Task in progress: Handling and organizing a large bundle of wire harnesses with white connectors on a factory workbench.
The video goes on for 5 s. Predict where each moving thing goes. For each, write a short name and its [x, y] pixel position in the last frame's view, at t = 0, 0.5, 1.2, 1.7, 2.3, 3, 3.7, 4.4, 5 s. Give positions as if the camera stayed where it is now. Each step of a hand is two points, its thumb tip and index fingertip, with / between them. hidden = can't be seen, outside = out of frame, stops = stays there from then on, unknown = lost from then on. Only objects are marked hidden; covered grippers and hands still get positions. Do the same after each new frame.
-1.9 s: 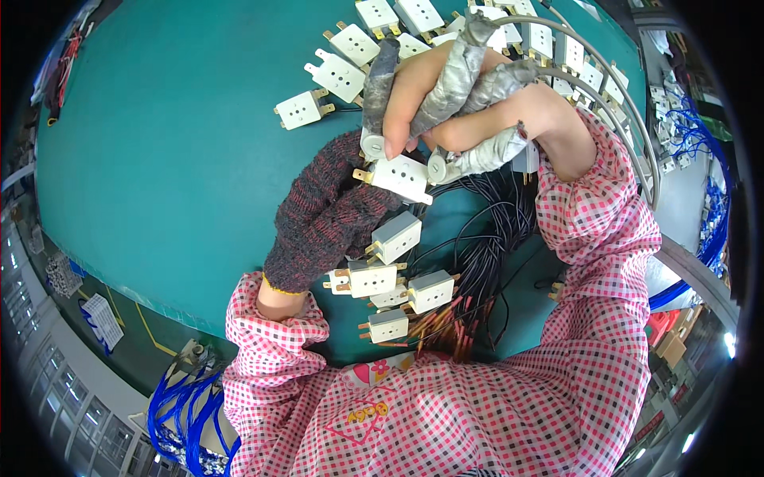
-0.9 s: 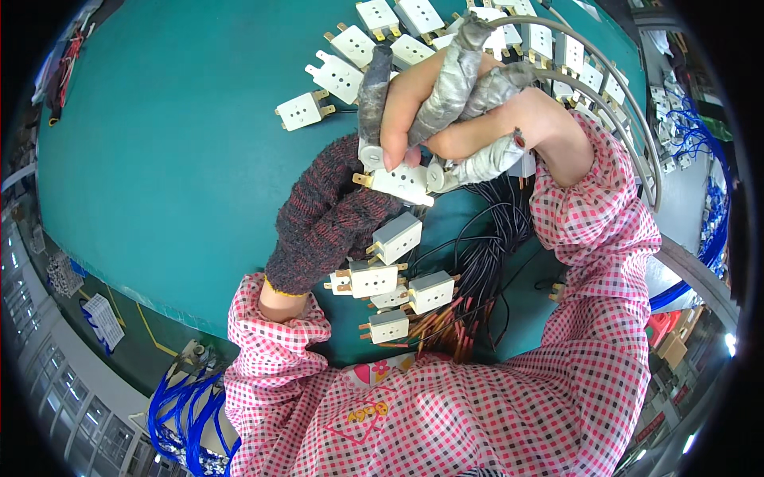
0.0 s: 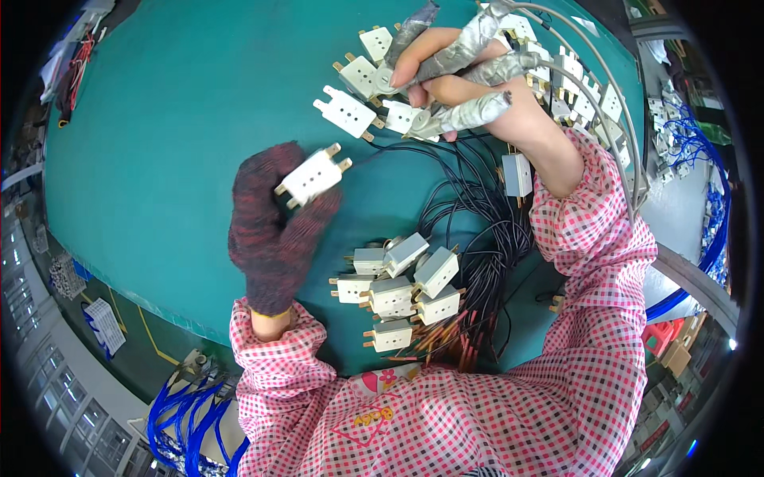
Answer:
tape-wrapped test clips with grey leads: [456, 69] [443, 149] [448, 152] [448, 162] [470, 73] [440, 147] [448, 139] [478, 102] [485, 49]
white connector with black wire: [312, 176] [381, 214] [387, 209] [381, 221] [381, 326] stops
white connector with black wire: [347, 113] [347, 113] [347, 113] [347, 113] [369, 117] [371, 194] [372, 184] [357, 329] [349, 264]
white connector with black wire: [362, 78] [362, 78] [362, 78] [362, 78] [362, 78] [362, 78] [362, 78] [362, 78] [358, 103]
left hand: [326, 194]/[291, 152] [380, 239]/[366, 175] [384, 238]/[369, 176] [380, 230]/[370, 172] [362, 152]/[338, 90] [362, 213]/[341, 154] [368, 202]/[345, 142] [362, 233]/[364, 238] [386, 129]/[354, 71]
right hand: [433, 86]/[401, 80] [432, 193]/[393, 192] [431, 199]/[399, 198] [434, 206]/[402, 206] [441, 87]/[407, 81] [425, 184]/[387, 173] [424, 184]/[391, 174] [442, 128]/[403, 118] [450, 62]/[415, 46]

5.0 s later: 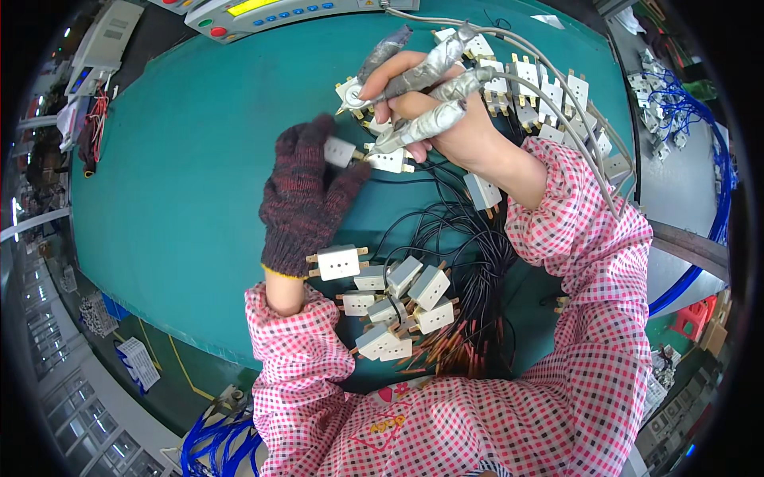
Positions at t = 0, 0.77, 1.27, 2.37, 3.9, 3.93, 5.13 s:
tape-wrapped test clips with grey leads: [424, 83] [395, 176] [395, 170] [420, 65] [563, 294] [563, 296] [557, 287]
white connector with black wire: [339, 151] [359, 226] [359, 219] [375, 322] hidden hidden hidden
grey-sided white connector with black wire: [482, 190] [482, 190] [482, 190] [482, 190] [482, 190] [482, 190] [456, 170]
left hand: [366, 170]/[332, 123] [367, 246]/[352, 198] [363, 239]/[349, 195] [449, 218]/[446, 181] [463, 294]/[486, 272] [463, 289]/[487, 269] [382, 230]/[396, 201]
right hand: [396, 104]/[364, 98] [390, 211]/[351, 212] [385, 204]/[354, 206] [399, 88]/[363, 79] [541, 288]/[536, 270] [543, 291]/[539, 274] [541, 284]/[545, 248]

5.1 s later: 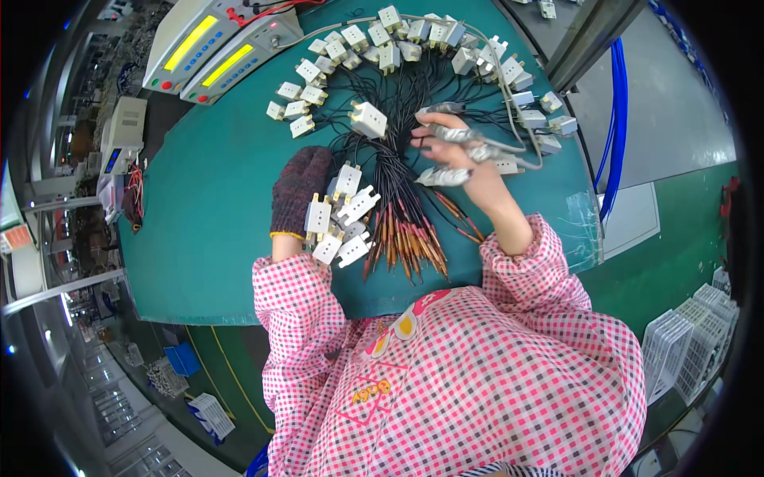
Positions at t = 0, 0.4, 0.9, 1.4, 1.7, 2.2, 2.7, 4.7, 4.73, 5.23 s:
tape-wrapped test clips with grey leads: [460, 148] [485, 90] [240, 103] [351, 185] [378, 96] [273, 139] [283, 130] [299, 131] [298, 130] [300, 87]
grey-sided white connector with black wire: [369, 119] [391, 136] [248, 142] [312, 164] [316, 156] [353, 152] [347, 178] [392, 112] [390, 111] [347, 168]
left hand: [325, 175]/[327, 152] [325, 177]/[330, 151] [291, 152]/[308, 135] [253, 178]/[271, 157] [253, 180]/[268, 165] [266, 177]/[280, 156] [257, 176]/[253, 159] [263, 167]/[272, 139] [262, 167]/[271, 139] [261, 175]/[255, 165]
right hand: [433, 148]/[421, 121] [469, 87]/[429, 57] [215, 124]/[220, 123] [339, 201]/[341, 195] [362, 89]/[361, 104] [267, 143]/[259, 143] [275, 144]/[265, 143] [298, 130]/[289, 130] [298, 130]/[289, 129] [289, 96]/[278, 92]

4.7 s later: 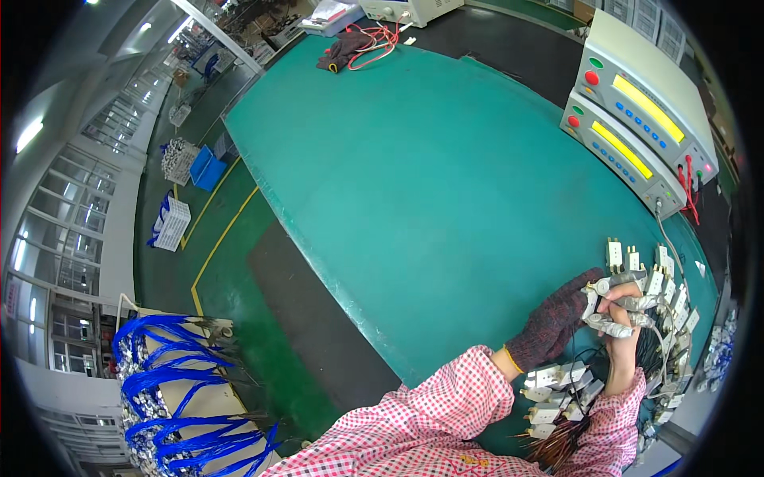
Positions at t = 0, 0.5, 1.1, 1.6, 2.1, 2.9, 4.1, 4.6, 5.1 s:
tape-wrapped test clips with grey leads: [615, 306] [671, 356] [625, 441] [631, 472] [627, 465] [616, 434] [620, 445] [593, 475] [628, 471]
grey-sided white connector with black wire: [593, 290] [556, 286] [577, 387] hidden hidden hidden hidden hidden hidden
left hand: [583, 297]/[598, 275] [567, 290]/[565, 262] [593, 362]/[609, 351] [612, 417]/[625, 393] [619, 403]/[637, 385] [587, 405]/[608, 399] [614, 366]/[605, 367] [599, 390]/[586, 395] [606, 390]/[590, 385]
right hand: [613, 303]/[614, 296] [665, 342]/[665, 322] [623, 430]/[641, 418] [638, 472]/[658, 450] [631, 460]/[649, 435] [613, 429]/[631, 410] [616, 445]/[631, 424] [589, 474]/[599, 459] [622, 463]/[631, 450]

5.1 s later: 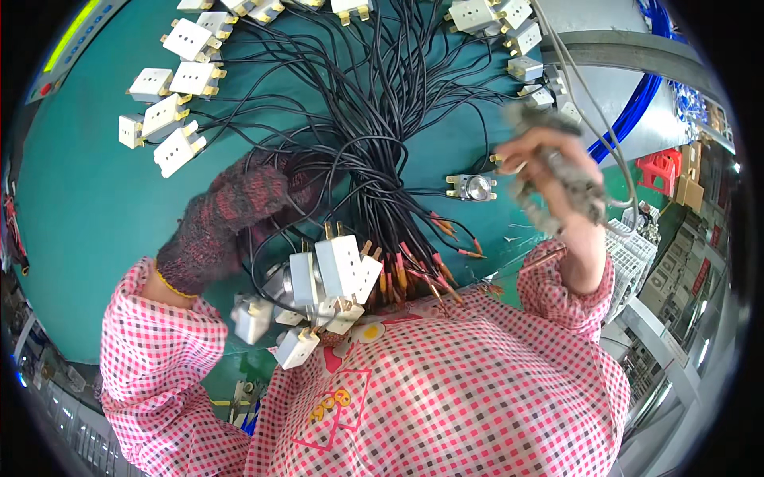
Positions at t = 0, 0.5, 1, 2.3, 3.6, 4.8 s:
tape-wrapped test clips with grey leads: [555, 173] [481, 229] [498, 214] [410, 21] [232, 147] [243, 139]
grey-sided white connector with black wire: hidden hidden hidden [196, 204] [240, 212] [234, 214]
left hand: [261, 180]/[286, 168] [283, 235]/[275, 203] [229, 166]/[331, 196] [217, 208]/[197, 176] [236, 232]/[206, 176] [233, 238]/[204, 178]
right hand: [526, 166]/[514, 138] [481, 257]/[462, 239] [461, 249]/[457, 218] [338, 18]/[310, 0] [234, 193]/[209, 201] [249, 177]/[211, 185]

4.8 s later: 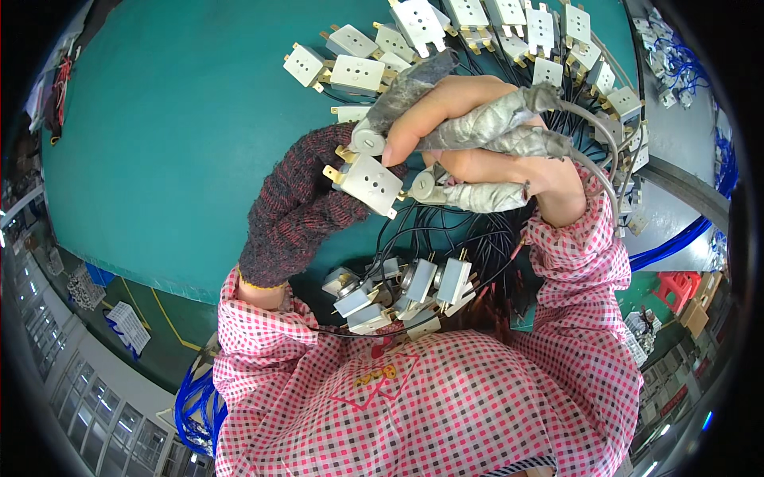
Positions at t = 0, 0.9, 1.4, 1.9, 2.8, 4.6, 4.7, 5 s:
tape-wrapped test clips with grey leads: [463, 135] [467, 137] [462, 135] [459, 134] [453, 158] [549, 161] [550, 161] [557, 163]
grey-sided white connector with black wire: [371, 184] [367, 185] [367, 183] [366, 183] [362, 190] [74, 269] [74, 269] hidden
left hand: [362, 205]/[351, 135] [356, 202]/[344, 136] [355, 203]/[342, 135] [354, 201]/[341, 134] [357, 209]/[330, 138] [143, 281]/[163, 238] [106, 265]/[129, 208] unknown
right hand: [453, 169]/[404, 152] [445, 173]/[403, 154] [443, 171]/[400, 153] [436, 177]/[398, 156] [442, 197]/[382, 181] [536, 146]/[549, 129] [535, 146]/[548, 129] [543, 147]/[558, 128]

